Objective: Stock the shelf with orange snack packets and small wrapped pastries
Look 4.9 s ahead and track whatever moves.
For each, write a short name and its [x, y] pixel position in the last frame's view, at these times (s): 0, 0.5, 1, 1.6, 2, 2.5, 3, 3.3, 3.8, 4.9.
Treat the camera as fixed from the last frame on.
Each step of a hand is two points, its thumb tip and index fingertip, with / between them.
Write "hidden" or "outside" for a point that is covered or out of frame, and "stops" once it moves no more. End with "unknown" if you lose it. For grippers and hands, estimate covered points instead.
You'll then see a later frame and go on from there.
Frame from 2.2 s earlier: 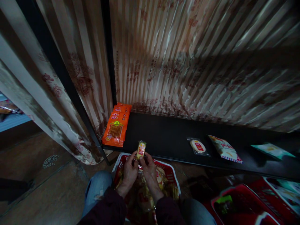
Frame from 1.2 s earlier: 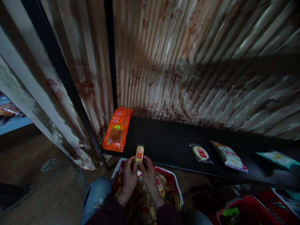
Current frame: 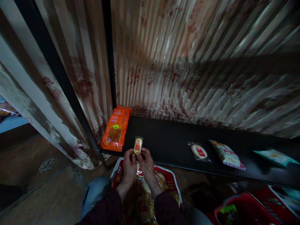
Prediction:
small yellow wrapped pastry with red label: [138, 146] [138, 142] [138, 139] [137, 133] [136, 129] [134, 127] [134, 122] [134, 122] [134, 119] [133, 114]
left hand: [133, 155]/[134, 152] [133, 152]/[134, 148] [133, 149]/[135, 144] [132, 144]/[134, 136] [133, 138]/[134, 133] [132, 134]/[134, 130] [133, 128]/[134, 125] [132, 128]/[133, 125] [135, 125]/[136, 122] [134, 120]/[135, 119]
right hand: [138, 153]/[140, 149] [138, 149]/[139, 147] [138, 144]/[140, 142] [137, 139]/[139, 137] [136, 135]/[138, 133] [135, 133]/[137, 131] [136, 128]/[136, 127] [135, 127]/[136, 128] [136, 124]/[136, 124] [135, 120]/[135, 120]

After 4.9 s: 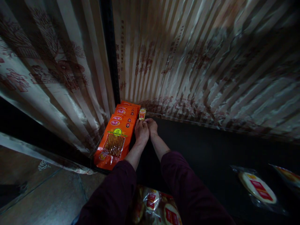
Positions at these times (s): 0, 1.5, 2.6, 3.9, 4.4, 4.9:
left hand: [143, 122]/[145, 120] [142, 121]/[145, 119] [143, 160]/[148, 153] outside outside/[149, 214] [139, 219]/[140, 216]
right hand: [144, 122]/[144, 122] [143, 121]/[144, 116] [149, 153]/[143, 148] unknown

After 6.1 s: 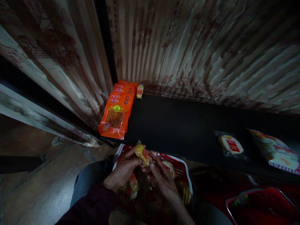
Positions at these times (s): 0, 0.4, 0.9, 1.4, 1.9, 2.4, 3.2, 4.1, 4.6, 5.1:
small yellow wrapped pastry with red label: [142, 155] [145, 158] [140, 154] [143, 149] [144, 150] [145, 150] [142, 149] [147, 150] [150, 147] [151, 146]
left hand: [144, 161]/[146, 147] [140, 152]/[146, 148] [137, 141]/[138, 143] [140, 139]/[141, 141] [141, 144]/[138, 139] [142, 150]/[139, 139] [139, 146]/[140, 142] [148, 149]/[152, 144] [146, 144]/[154, 141] [148, 146]/[147, 144]
right hand: [151, 163]/[147, 154] [152, 162]/[151, 156] [145, 161]/[146, 160] [148, 156]/[147, 150] [148, 156]/[150, 150] [146, 159]/[148, 150] [145, 161]/[144, 152] [148, 163]/[149, 155] [153, 158]/[155, 150] [151, 158]/[153, 148]

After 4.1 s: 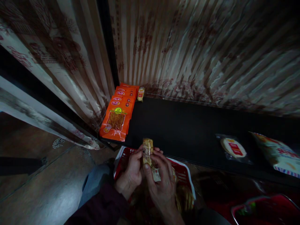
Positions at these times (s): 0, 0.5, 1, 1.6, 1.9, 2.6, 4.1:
small yellow wrapped pastry with red label: [148, 152] [150, 149] [152, 148] [154, 139] [152, 133] [151, 117] [143, 102]
left hand: [149, 151]/[153, 146] [147, 146]/[155, 143] [149, 148]/[148, 146] [152, 145]/[150, 139] [150, 140]/[150, 133] [149, 124]/[149, 119] [144, 109]/[144, 106]
right hand: [149, 165]/[150, 157] [154, 161]/[156, 152] [152, 160]/[154, 150] [154, 148]/[159, 137] [153, 140]/[156, 132] [151, 125]/[155, 116] [143, 107]/[146, 103]

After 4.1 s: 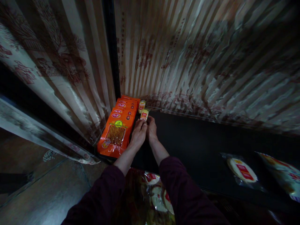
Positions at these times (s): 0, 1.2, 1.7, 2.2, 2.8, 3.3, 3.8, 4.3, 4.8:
small yellow wrapped pastry with red label: [144, 116] [142, 112] [141, 112] stops
left hand: [145, 124]/[144, 120] [144, 120]/[144, 117] stops

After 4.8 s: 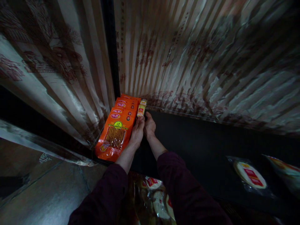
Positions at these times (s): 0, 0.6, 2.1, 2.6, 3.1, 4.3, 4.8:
left hand: [143, 120]/[145, 116] [144, 125]/[146, 122] [143, 211]/[148, 193] [137, 200]/[141, 192] outside/[148, 210] [142, 205]/[144, 190] [149, 205]/[154, 196]
right hand: [143, 118]/[146, 112] [146, 125]/[144, 121] [150, 210]/[142, 190] [161, 208]/[156, 192] outside/[148, 223] outside [158, 207]/[156, 195]

